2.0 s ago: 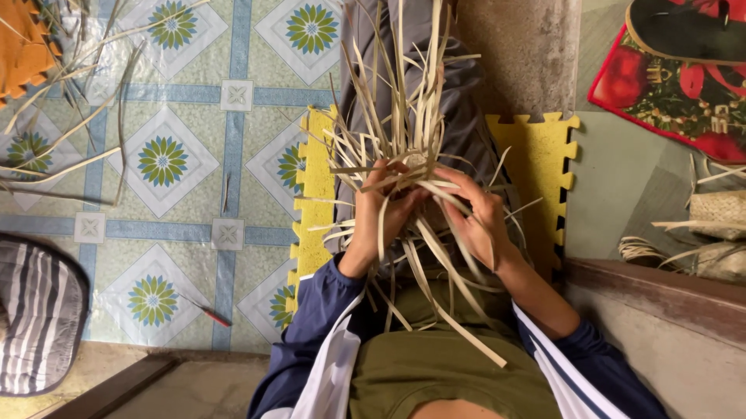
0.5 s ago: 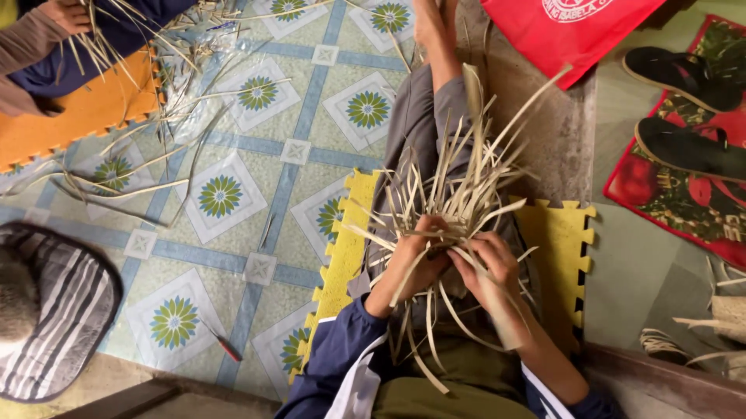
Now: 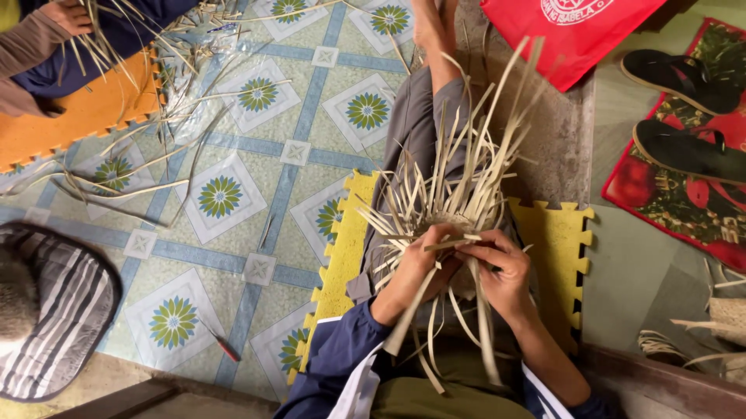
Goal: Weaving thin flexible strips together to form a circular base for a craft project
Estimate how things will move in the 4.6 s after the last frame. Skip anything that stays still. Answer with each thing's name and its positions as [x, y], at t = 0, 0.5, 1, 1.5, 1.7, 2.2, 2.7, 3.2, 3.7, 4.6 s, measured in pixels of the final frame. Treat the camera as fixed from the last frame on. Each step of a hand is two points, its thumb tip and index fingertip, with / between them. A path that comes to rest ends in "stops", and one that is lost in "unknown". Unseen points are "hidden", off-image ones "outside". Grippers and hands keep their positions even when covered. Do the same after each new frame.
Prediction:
left hand: [464, 257]/[463, 228] [465, 257]/[454, 216] [449, 247]/[441, 217] [444, 251]/[442, 226] [439, 251]/[437, 230] [337, 214]/[323, 202] [438, 255]/[450, 242] [445, 258]/[444, 257] [458, 257]/[456, 255] [465, 272]/[463, 269]
right hand: [460, 249]/[456, 247] [461, 243]/[459, 237] [433, 255]/[437, 248] [441, 256]/[442, 250] [440, 257]/[442, 251] [439, 258]/[441, 253] [436, 252]/[430, 254] [443, 248]/[443, 244] [451, 241]/[452, 244] [464, 257]/[466, 254]

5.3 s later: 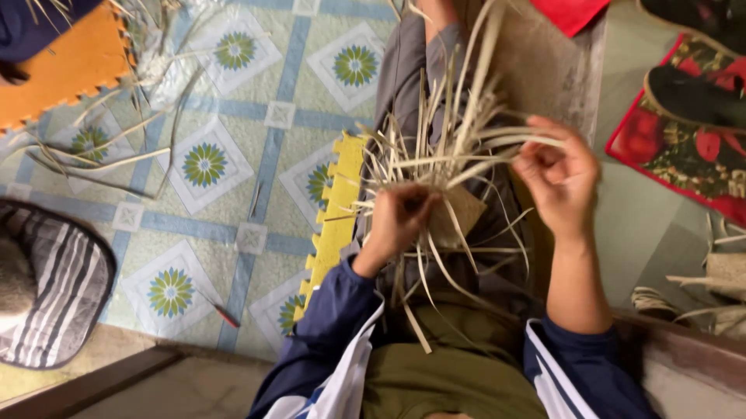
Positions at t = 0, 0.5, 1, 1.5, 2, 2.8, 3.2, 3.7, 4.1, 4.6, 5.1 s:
partly woven straw basket with loose strip ends: [441, 200] [435, 204] [441, 198] [437, 199] [441, 199] [444, 202] [443, 199] [433, 159] [441, 186] [439, 206] [445, 209]
left hand: [442, 200]/[441, 201] [443, 212]/[439, 207] [445, 218]/[436, 207] [450, 220]/[449, 213] [450, 222]/[453, 215] [451, 220]/[447, 216] [451, 222]/[451, 210] [439, 176]/[436, 171] [445, 203]/[446, 203] [440, 214]/[436, 211] [453, 219]/[440, 216]
right hand: [514, 153]/[533, 122] [439, 209]/[440, 199] [450, 211]/[450, 205] [454, 210]/[453, 204] [461, 216]/[458, 208] [463, 213]/[462, 205] [462, 213]/[460, 203] [450, 183]/[447, 172] [450, 199]/[451, 189] [443, 225]/[443, 226] [448, 244]/[447, 233]

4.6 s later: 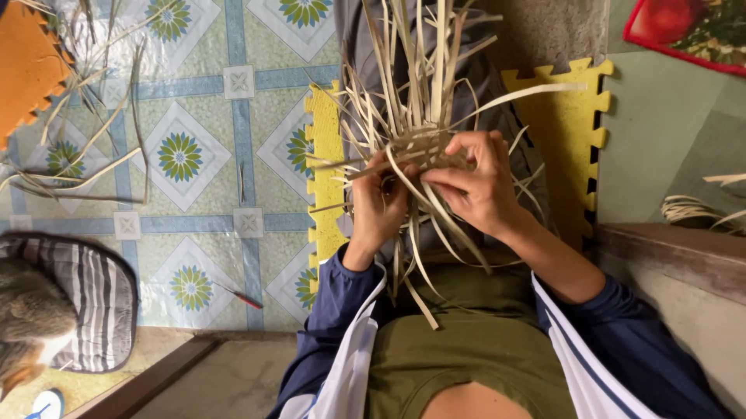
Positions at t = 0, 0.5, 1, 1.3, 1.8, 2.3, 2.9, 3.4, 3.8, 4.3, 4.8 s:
partly woven straw basket with loose strip ends: [417, 155] [425, 158] [428, 159] [429, 157] [432, 156] [436, 159] [432, 157] [435, 162] [434, 164] [430, 163] [432, 157]
left hand: [419, 166]/[415, 162] [435, 168]/[419, 168] [435, 186]/[418, 182] [441, 181]/[425, 172] [439, 180]/[423, 173] [436, 178]/[423, 162] [440, 180]/[421, 163] [443, 175]/[428, 155] [447, 176]/[442, 168] [443, 185]/[437, 179] [445, 171]/[434, 150]
right hand: [427, 176]/[427, 178] [437, 197]/[432, 185] [443, 175]/[436, 174] [442, 168]/[439, 166] [439, 170]/[438, 164] [450, 192]/[449, 196] [446, 181]/[445, 187] [452, 145]/[453, 144] [438, 164]/[439, 162] [447, 162]/[442, 151] [455, 192]/[448, 195]

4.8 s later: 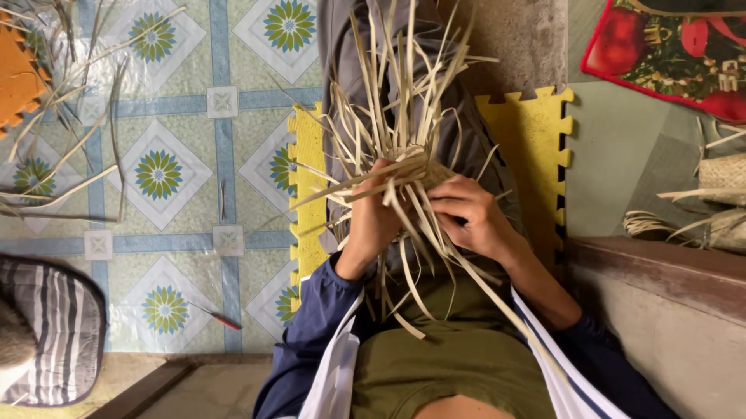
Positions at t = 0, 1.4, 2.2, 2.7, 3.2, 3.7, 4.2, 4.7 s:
partly woven straw basket with loose strip ends: [410, 175] [400, 187] [412, 188] [393, 185] [396, 181] [398, 177] stops
left hand: [423, 188]/[411, 167] [409, 201]/[409, 203] [423, 191]/[419, 184] [403, 196]/[400, 194] [408, 199]/[409, 199] [406, 195]/[401, 202] [412, 199]/[393, 195] [408, 191]/[387, 181]
right hand: [433, 208]/[426, 211] [425, 200]/[415, 187] [306, 306]/[285, 294] [402, 195]/[403, 186] [399, 198]/[404, 195] [412, 201]/[416, 201] [421, 192]/[416, 197] [419, 191]/[420, 180]

